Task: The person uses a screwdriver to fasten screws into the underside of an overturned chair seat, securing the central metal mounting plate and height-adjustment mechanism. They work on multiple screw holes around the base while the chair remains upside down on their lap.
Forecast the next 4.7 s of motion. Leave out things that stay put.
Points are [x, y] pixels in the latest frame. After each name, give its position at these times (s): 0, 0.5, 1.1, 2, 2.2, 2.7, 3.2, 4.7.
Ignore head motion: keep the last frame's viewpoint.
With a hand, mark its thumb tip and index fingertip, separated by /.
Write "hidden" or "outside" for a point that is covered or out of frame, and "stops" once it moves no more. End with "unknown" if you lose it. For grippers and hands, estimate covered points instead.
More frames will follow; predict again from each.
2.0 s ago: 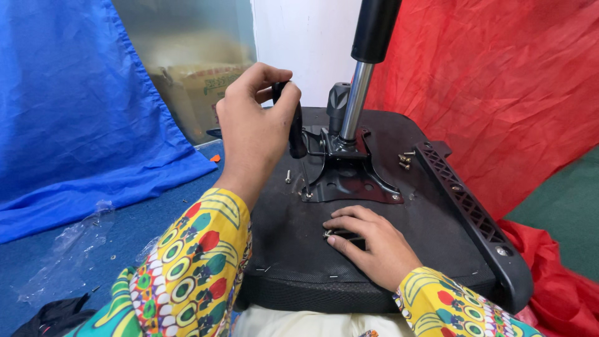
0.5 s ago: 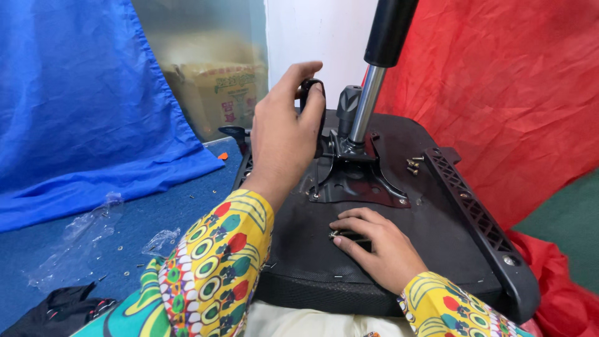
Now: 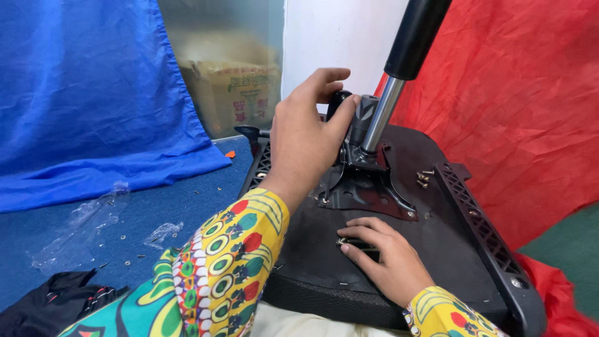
black-handled screwdriver: [336, 105] [333, 107] [324, 103] [323, 149] [324, 148] [332, 147] [333, 142] [336, 145]
bunch of long metal bolts: [356, 244] [356, 244] [356, 244] [356, 244] [356, 244] [356, 244] [364, 247] [373, 245]
left hand: [351, 102]/[343, 79] [351, 99]/[343, 71] [342, 94]/[338, 86] [339, 108]/[327, 95] [330, 103]/[324, 81] [339, 97]/[336, 86] [340, 93]/[333, 83] [356, 103]/[342, 91]
right hand: [345, 250]/[341, 233] [347, 249]/[344, 234] [350, 247]/[346, 231] [352, 251]/[350, 234] [352, 252]/[349, 236] [348, 249]/[347, 234] [348, 254]/[344, 236] [356, 246]/[348, 235]

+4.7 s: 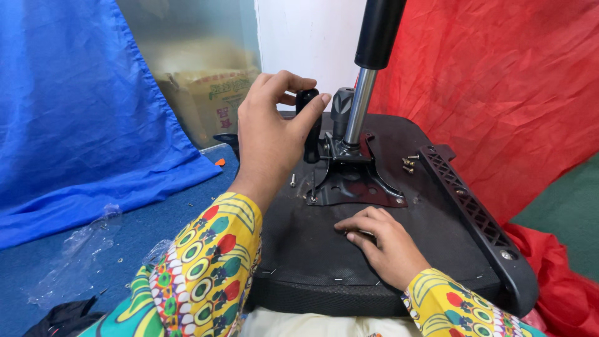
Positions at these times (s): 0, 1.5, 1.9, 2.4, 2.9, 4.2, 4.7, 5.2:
bunch of long metal bolts: [361, 233] [350, 224] stops
left hand: [325, 96]/[309, 87] [316, 96]/[306, 88] [313, 95]/[314, 77] [310, 91]/[305, 81] [300, 91]/[292, 68] [320, 94]/[305, 88] [314, 88]/[307, 78] [309, 87]/[307, 78]

